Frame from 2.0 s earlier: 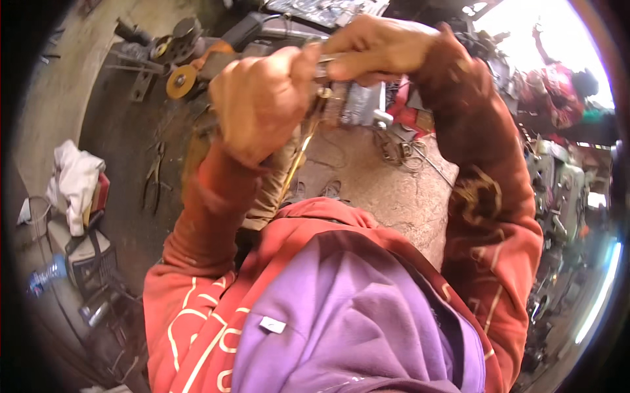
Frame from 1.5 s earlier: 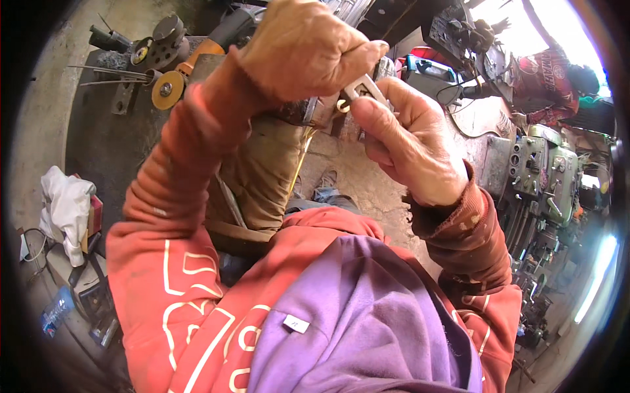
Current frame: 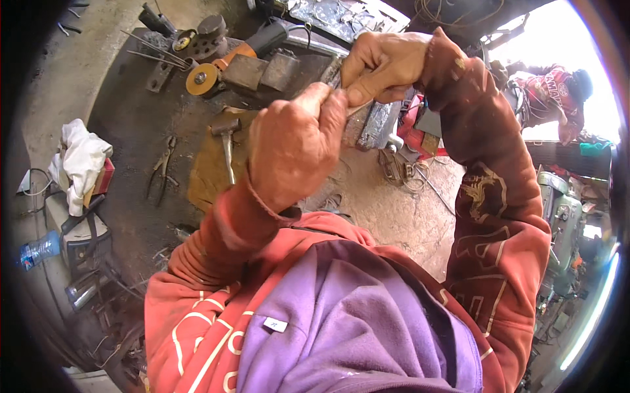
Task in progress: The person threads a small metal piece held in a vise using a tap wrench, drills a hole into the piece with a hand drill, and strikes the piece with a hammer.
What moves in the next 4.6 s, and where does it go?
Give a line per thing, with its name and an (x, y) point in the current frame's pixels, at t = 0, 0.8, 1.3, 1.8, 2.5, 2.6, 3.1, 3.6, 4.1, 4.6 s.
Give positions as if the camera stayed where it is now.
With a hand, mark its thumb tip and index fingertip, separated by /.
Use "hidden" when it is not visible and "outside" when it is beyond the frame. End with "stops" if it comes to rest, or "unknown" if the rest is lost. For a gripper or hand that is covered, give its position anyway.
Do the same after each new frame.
steel tap wrench: (342, 96) (363, 94) (365, 119) (357, 98) (355, 97) (357, 96) (367, 102) (318, 94) (328, 89) (331, 90)
left hand: (340, 95)/(329, 108) (379, 80)/(362, 74) (394, 150)/(402, 153) (361, 130)/(345, 90) (331, 71)/(311, 90) (344, 65)/(324, 74) (359, 77)/(347, 50) (341, 176)/(362, 155) (286, 92)/(300, 57) (361, 35)/(374, 14)
right hand: (354, 107)/(366, 111) (367, 98)/(356, 124) (287, 89)/(315, 74) (299, 64)/(329, 54) (358, 100)/(376, 116) (361, 100)/(377, 121) (397, 75)/(388, 85) (312, 37)/(304, 38) (379, 37)/(372, 32) (312, 120)/(323, 69)

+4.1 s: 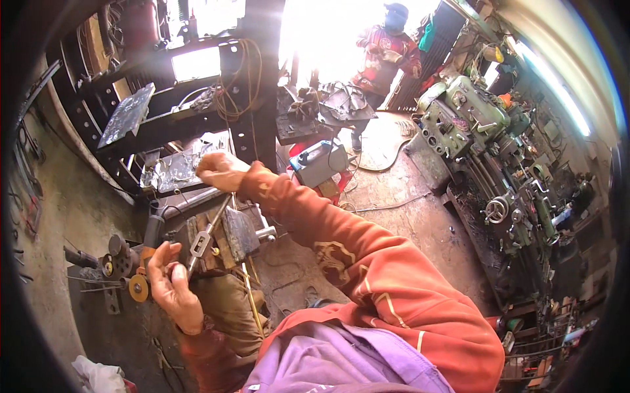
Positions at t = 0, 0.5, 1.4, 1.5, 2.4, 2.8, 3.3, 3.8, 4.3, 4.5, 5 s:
steel tap wrench: (201, 244) (202, 243) (206, 240) (208, 238) (203, 243) (201, 245) (199, 236) (197, 224) (199, 242) (199, 247) hidden
left hand: (177, 268)/(167, 243) (187, 196)/(185, 172) (182, 253)/(155, 233) (170, 236)/(150, 214) (237, 252)/(217, 228) (175, 255)/(166, 233) (206, 185)/(209, 169) (251, 254)/(221, 238) (178, 278)/(170, 270) (153, 262)/(145, 249) (169, 194)/(160, 192)
right hand: (203, 179)/(198, 179) (202, 271)/(178, 243) (183, 227)/(189, 213) (193, 225)/(201, 216) (160, 220)/(162, 206) (189, 215)/(195, 211) (186, 298)/(173, 252) (160, 210)/(161, 191) (176, 221)/(173, 233) (217, 237)/(196, 225) (234, 300)/(187, 277)

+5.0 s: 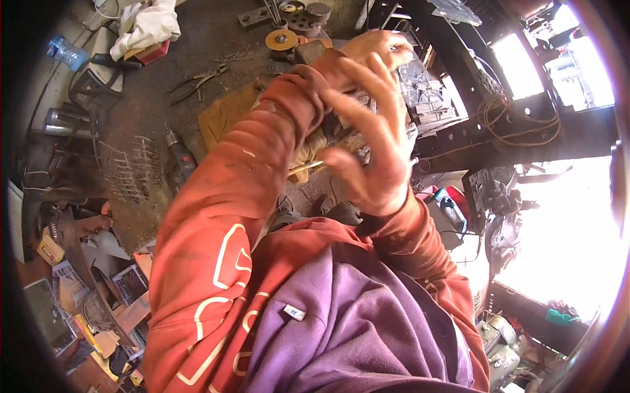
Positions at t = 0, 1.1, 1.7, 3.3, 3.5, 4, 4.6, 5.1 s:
steel tap wrench: hidden hidden hidden (338, 110) (336, 104) (362, 100) hidden hidden
left hand: (409, 61)/(405, 51) (350, 34)/(323, 23) (411, 99)/(392, 83) (308, 62)/(293, 49) (353, 32)/(333, 27) (313, 92)/(289, 79) (390, 73)/(359, 74) (340, 78)/(326, 80)
right hand: (317, 156)/(336, 88) (380, 221)/(342, 137) (300, 92)/(264, 85) (374, 140)/(341, 91) (315, 214)/(293, 132) (357, 83)/(316, 72) (312, 10)/outside (304, 58)/(274, 50)

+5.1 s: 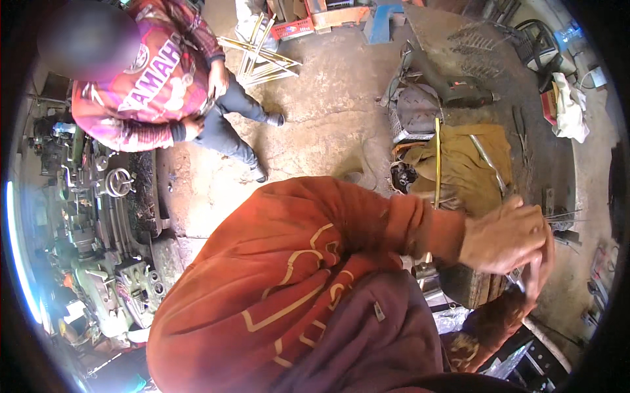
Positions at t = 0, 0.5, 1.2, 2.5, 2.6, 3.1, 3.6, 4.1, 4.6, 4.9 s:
steel tap wrench: hidden (510, 268) (528, 263) (512, 266) hidden hidden hidden (494, 254) (505, 265) (492, 250)
left hand: (532, 259)/(532, 248) (558, 238)/(551, 229) (545, 234)/(539, 219) (547, 245)/(547, 242) (544, 270)/(542, 264) (507, 302)/(517, 280) (546, 280)/(539, 265) (472, 328)/(498, 322) (528, 235)/(534, 223) (530, 284)/(529, 280)
right hand: (542, 236)/(542, 214) (554, 260)/(575, 240) (525, 281)/(541, 260) (495, 290)/(528, 263) (502, 249)/(532, 232) (531, 238)/(536, 211) (478, 307)/(528, 277) (531, 195)/(542, 187) (544, 275)/(540, 236) (442, 233)/(518, 209)

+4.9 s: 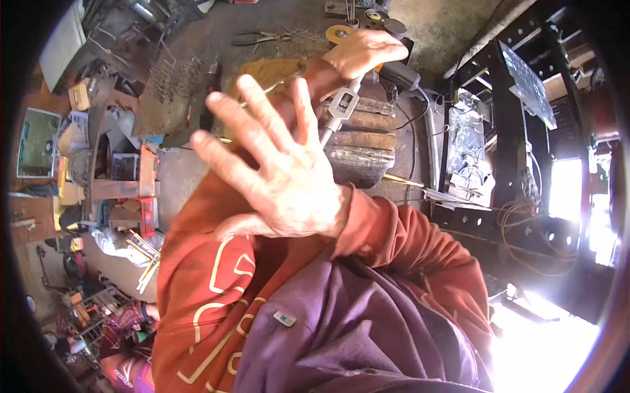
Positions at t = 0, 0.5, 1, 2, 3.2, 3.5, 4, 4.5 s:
steel tap wrench: (344, 103) hidden hidden (354, 106) (348, 111) (346, 113) (358, 111) (355, 110)
left hand: (394, 51)/(396, 48) (364, 118)/(329, 82) (395, 55)/(384, 49) (413, 55)/(405, 47) (401, 211)/(403, 191) (311, 201)/(330, 194) (323, 103)/(347, 104) (387, 202)/(398, 205)
right hand: (218, 241)/(209, 142) (320, 61)/(306, 44) (236, 186)/(249, 84) (215, 230)/(197, 151) (305, 279)/(299, 280) (290, 255)/(293, 266) (268, 259)/(272, 267) (258, 249)/(264, 256)

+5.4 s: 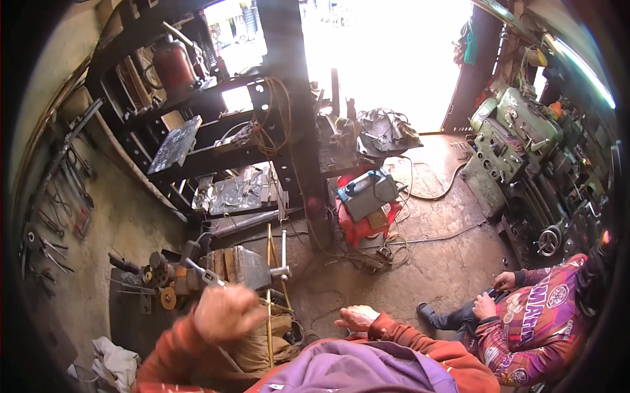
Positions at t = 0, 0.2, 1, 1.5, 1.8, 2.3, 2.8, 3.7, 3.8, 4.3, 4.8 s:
steel tap wrench: (209, 279) (211, 282) (209, 284) (210, 282) (211, 274) (211, 279) (228, 250) (213, 282) stops
left hand: (260, 311)/(242, 303) (220, 315)/(209, 325) (186, 239)/(199, 252) (274, 314)/(265, 315) (199, 303)/(203, 291) (274, 330)/(255, 328) (230, 260)/(222, 254) (210, 288)/(198, 301) (216, 264)/(204, 273) (256, 311)/(252, 312) (245, 352)/(240, 344)
right hand: (336, 326)/(346, 319) (342, 329)/(352, 322) (351, 314)/(362, 318) (343, 327)/(346, 318) (348, 317)/(357, 315) (337, 318)/(349, 316) (328, 317)/(341, 316) (354, 301)/(364, 308) (351, 301)/(361, 306) stops

